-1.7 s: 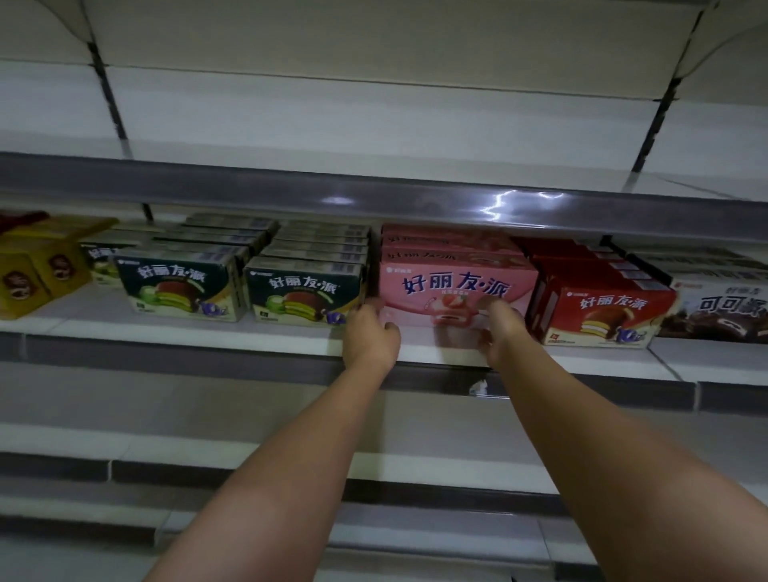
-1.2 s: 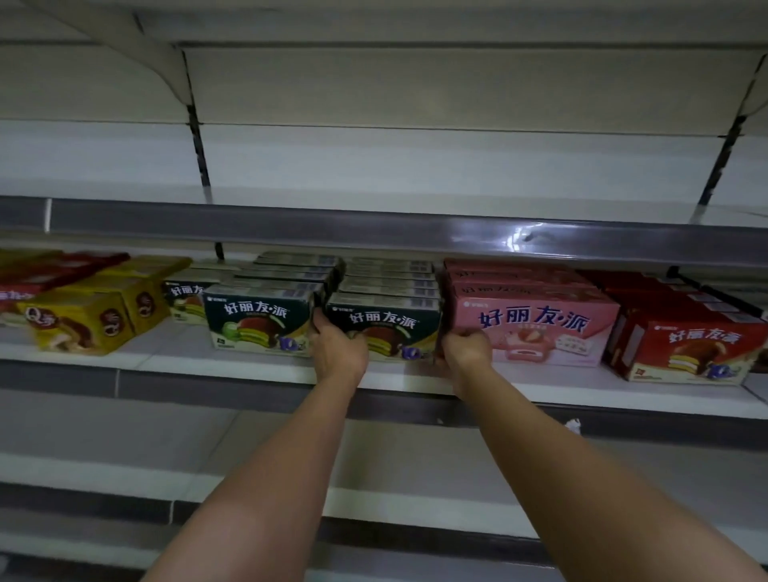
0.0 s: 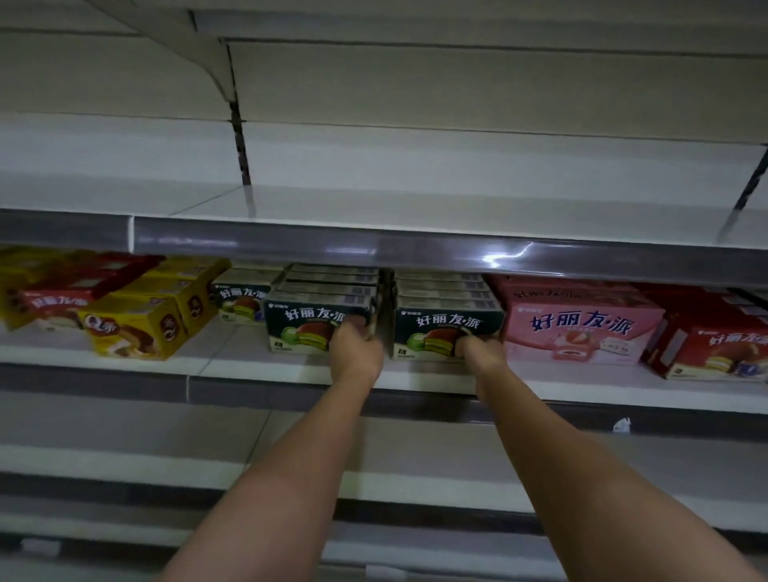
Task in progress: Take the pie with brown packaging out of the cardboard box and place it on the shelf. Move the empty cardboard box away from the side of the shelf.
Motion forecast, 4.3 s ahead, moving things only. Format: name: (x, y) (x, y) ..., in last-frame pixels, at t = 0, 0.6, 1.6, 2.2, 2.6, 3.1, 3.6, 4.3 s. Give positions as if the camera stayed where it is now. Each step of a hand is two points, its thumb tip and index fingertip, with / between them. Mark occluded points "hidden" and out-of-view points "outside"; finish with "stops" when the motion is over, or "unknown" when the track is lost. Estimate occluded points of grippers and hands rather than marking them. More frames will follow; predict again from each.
green matcha pie box: (317, 326) (318, 328) (318, 323) (294, 323) (294, 323) (294, 323) (294, 323) hidden
left hand: (369, 338)/(364, 323) (284, 349)/(269, 329) (293, 325)/(283, 303) (142, 282)/(122, 268) (114, 307)/(92, 305) (66, 323)/(51, 327) outside unknown
right hand: (457, 349)/(464, 333) (383, 343)/(373, 340) (356, 329)/(369, 321) (236, 333)/(231, 335) (144, 338)/(167, 322) (149, 332)/(188, 324) (77, 439)/(97, 425) outside

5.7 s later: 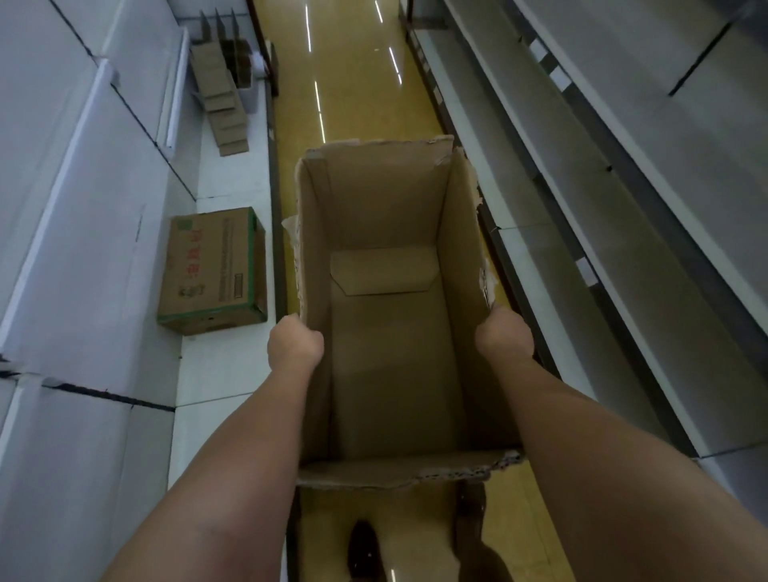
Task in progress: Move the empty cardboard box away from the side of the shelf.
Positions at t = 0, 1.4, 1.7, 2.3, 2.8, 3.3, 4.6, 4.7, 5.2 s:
empty open cardboard box: (394, 318) (438, 98) (417, 65) outside outside outside outside outside outside
left hand: (306, 334)/(302, 327) (383, 114)/(375, 118) (367, 79)/(362, 83) (357, 9)/(352, 13) outside outside outside outside outside
right hand: (492, 321)/(493, 312) (499, 89)/(498, 88) (474, 54)/(474, 54) outside outside outside outside outside outside

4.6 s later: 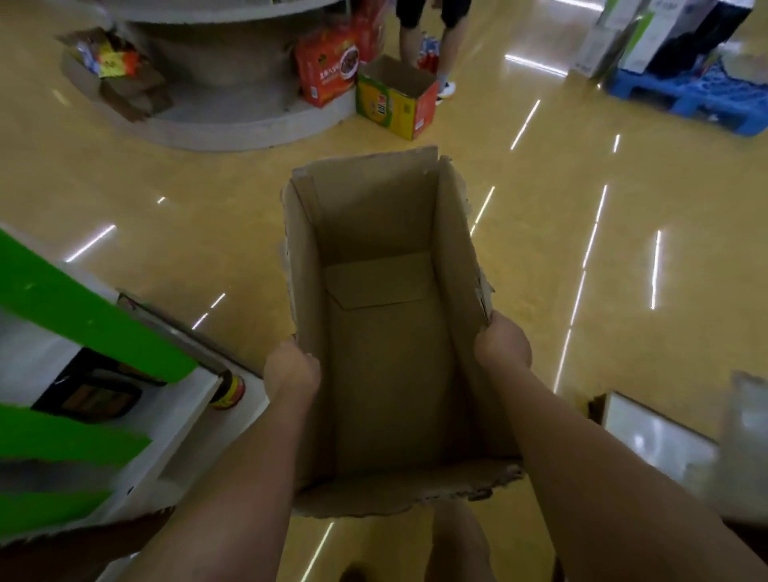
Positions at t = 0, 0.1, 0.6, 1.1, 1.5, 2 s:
empty open cardboard box: (391, 336) (391, 299) (341, 200) (251, 182) (213, 181) (208, 222)
left hand: (306, 353)/(291, 349) (311, 321)/(300, 319) (284, 235)/(279, 238) (213, 223)/(213, 223) (182, 221)/(180, 227) (187, 252)/(182, 255)
right hand: (489, 331)/(481, 324) (478, 285)/(471, 281) (406, 172)/(403, 176) (304, 148)/(305, 153) (255, 147)/(259, 153) (239, 194)/(241, 197)

